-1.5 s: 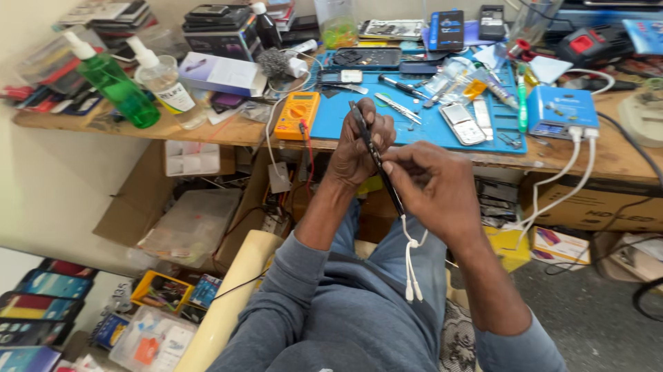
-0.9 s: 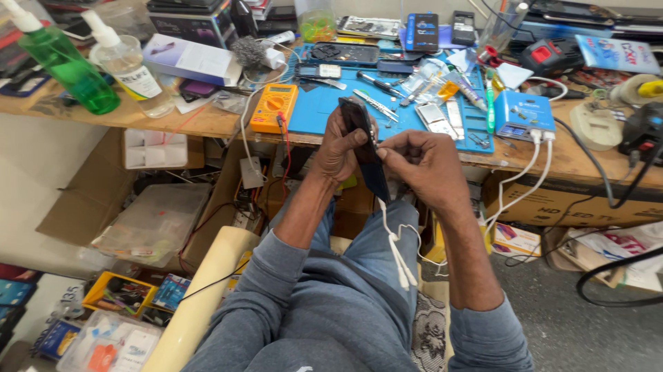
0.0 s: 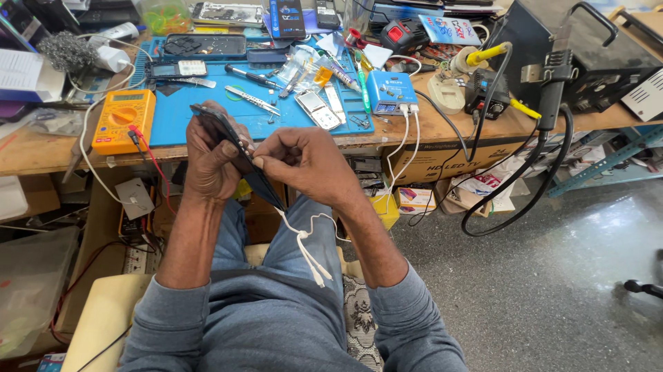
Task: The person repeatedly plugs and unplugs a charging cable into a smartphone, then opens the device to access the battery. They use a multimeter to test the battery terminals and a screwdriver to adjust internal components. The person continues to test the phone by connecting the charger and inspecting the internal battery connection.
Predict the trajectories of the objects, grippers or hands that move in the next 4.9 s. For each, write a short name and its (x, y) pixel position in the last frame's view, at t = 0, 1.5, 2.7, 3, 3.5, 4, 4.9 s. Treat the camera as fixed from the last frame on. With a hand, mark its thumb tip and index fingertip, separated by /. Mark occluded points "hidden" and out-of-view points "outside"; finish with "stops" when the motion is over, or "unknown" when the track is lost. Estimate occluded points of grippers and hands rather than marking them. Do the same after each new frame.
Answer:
black smartphone: (240, 156) (241, 153) (237, 127) (272, 96) (277, 82) (238, 86) (180, 74)
white multi-head charging cable: (302, 236) (301, 235) (307, 236) (326, 199) (296, 197) (298, 199) (288, 147)
left hand: (233, 146)/(221, 114) (241, 143)/(226, 111) (231, 101)/(224, 88) (240, 108)/(241, 89) (273, 143)/(271, 136) (263, 146)/(258, 132) (201, 118)/(202, 117)
right hand: (262, 164)/(258, 159) (263, 160)/(262, 156) (265, 169)/(257, 146) (277, 140)/(274, 124) (287, 144)/(282, 119) (273, 152)/(281, 122) (280, 138)/(279, 143)

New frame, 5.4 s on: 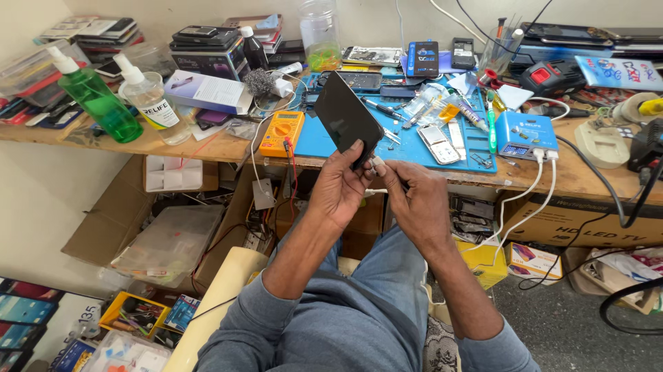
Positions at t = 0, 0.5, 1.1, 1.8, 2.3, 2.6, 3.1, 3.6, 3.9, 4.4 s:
black smartphone: (348, 119) (350, 120) (346, 111) (374, 126) (381, 134) (388, 137) (344, 119) (366, 133) (377, 137) (370, 137)
white multi-head charging cable: (380, 170) (379, 175) (383, 190) (398, 239) (394, 244) (391, 242) (371, 229) (388, 238) stops
left hand: (356, 146)/(358, 145) (361, 147)/(362, 146) (369, 155)/(365, 142) (380, 169)/(384, 160) (367, 161)/(371, 176) (374, 164)/(377, 172) (338, 146)/(350, 153) (366, 175)/(373, 165) (377, 192)/(381, 172) (372, 176)/(377, 168)
right hand: (380, 167)/(382, 161) (381, 165)/(384, 163) (385, 169)/(386, 174) (396, 174)/(398, 153) (404, 149)/(404, 163) (386, 169)/(397, 158) (468, 134)/(471, 128) (415, 162)/(414, 150) (387, 183)/(389, 165) (384, 174)/(385, 160)

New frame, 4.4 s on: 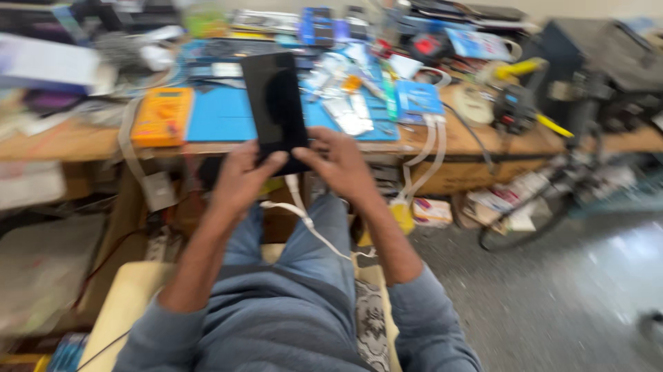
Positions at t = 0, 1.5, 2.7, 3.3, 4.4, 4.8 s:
white multi-head charging cable: (308, 221) (313, 223) (317, 224) (315, 225) (322, 228) (319, 230)
left hand: (285, 156)/(289, 147) (286, 164)/(289, 152) (275, 152)/(274, 134) (279, 157)/(276, 150) (289, 165)/(286, 142) (289, 165)/(284, 142)

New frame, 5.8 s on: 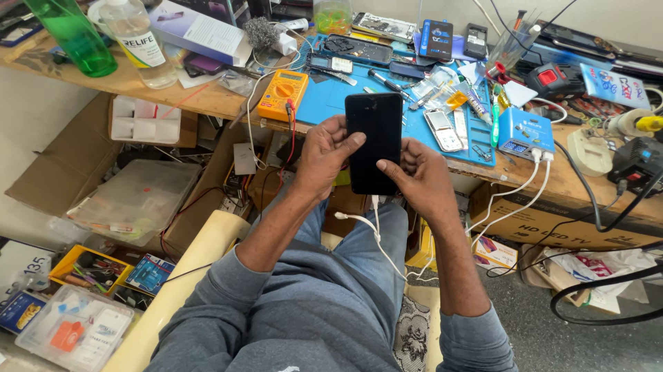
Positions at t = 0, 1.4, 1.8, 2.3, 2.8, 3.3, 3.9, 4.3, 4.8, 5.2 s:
black smartphone: (374, 144) (351, 155) (344, 153) (349, 147) (360, 121) (309, 76) (374, 168) (419, 193) (444, 198) (451, 153)
white multi-head charging cable: (378, 239) (372, 239) (370, 237) (373, 235) (377, 238) (339, 179) (446, 235) stops
silver tweezers: hidden (381, 106) (381, 106) (381, 106) (381, 106) (381, 106) (381, 106) (381, 106) (399, 87) (384, 76)
left hand: (362, 136)/(365, 123) (354, 135)/(350, 124) (346, 137)/(337, 124) (355, 143)/(353, 124) (368, 169)/(372, 150) (318, 117)/(313, 102) (367, 151)/(376, 138) (368, 125)/(391, 111) (390, 75)/(396, 69) (386, 107)/(386, 107)
right hand: (380, 165)/(382, 154) (360, 185)/(367, 165) (358, 184)/(367, 162) (363, 180)/(371, 163) (384, 154)/(399, 139) (366, 170)/(365, 180) (399, 196)/(416, 162) (422, 171)/(424, 156) (434, 183)/(445, 179) (436, 149)/(450, 144)

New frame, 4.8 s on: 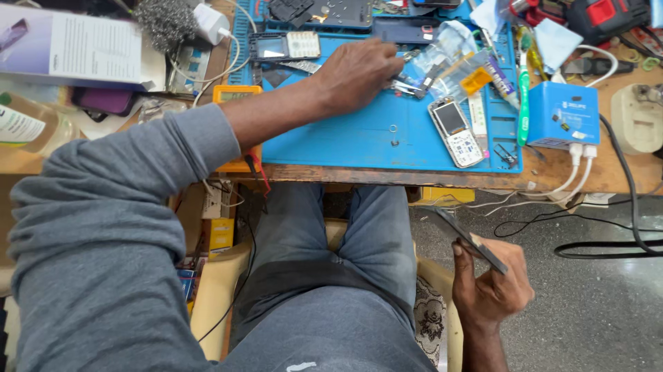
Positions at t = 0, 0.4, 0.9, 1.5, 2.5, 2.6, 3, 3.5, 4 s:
black smartphone: (468, 240) (479, 196) (364, 149) (337, 127) (323, 129) stops
silver tweezers: (399, 87) (378, 78) stops
left hand: (387, 80)/(394, 70) (389, 140)/(389, 139) (345, 70)/(347, 49) (284, 152)/(290, 100) (268, 144)/(277, 100) (273, 144)/(282, 98) (346, 112)/(359, 113) (369, 113)/(367, 119) (375, 114)/(372, 119)
right hand: (461, 243)/(473, 238) (464, 211)/(481, 208) (379, 168)/(370, 151) (332, 151)/(325, 132) (385, 125)/(382, 115) (390, 115)/(388, 107) (390, 129)/(391, 118) (395, 128)/(400, 114) (396, 127)/(399, 112)

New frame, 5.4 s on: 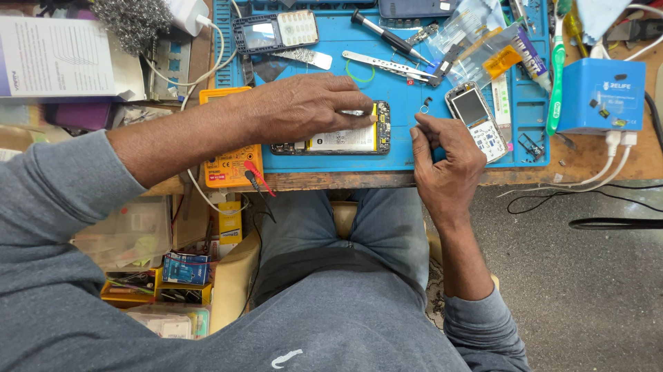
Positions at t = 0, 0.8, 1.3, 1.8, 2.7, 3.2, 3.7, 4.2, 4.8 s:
green and white toothbrush: (558, 72) (558, 72) (558, 72) (558, 72) (535, 87) (490, 94) (402, 139) (397, 139) (320, 91)
left hand: (338, 122)/(373, 116) (329, 110)/(369, 101) (331, 128)/(365, 99) (337, 157)/(359, 115) (333, 152)/(359, 112) (338, 154)/(357, 113) (341, 150)/(360, 109) (276, 141)/(274, 86) (272, 151)/(241, 74)
right hand: (413, 129)/(418, 116) (410, 114)/(413, 99) (413, 110)/(418, 94) (561, 21)/outside (564, 39)/(567, 23) (469, 106)/(488, 97) (403, 154)/(387, 121) (384, 151)/(379, 116) (301, 112)/(290, 85)

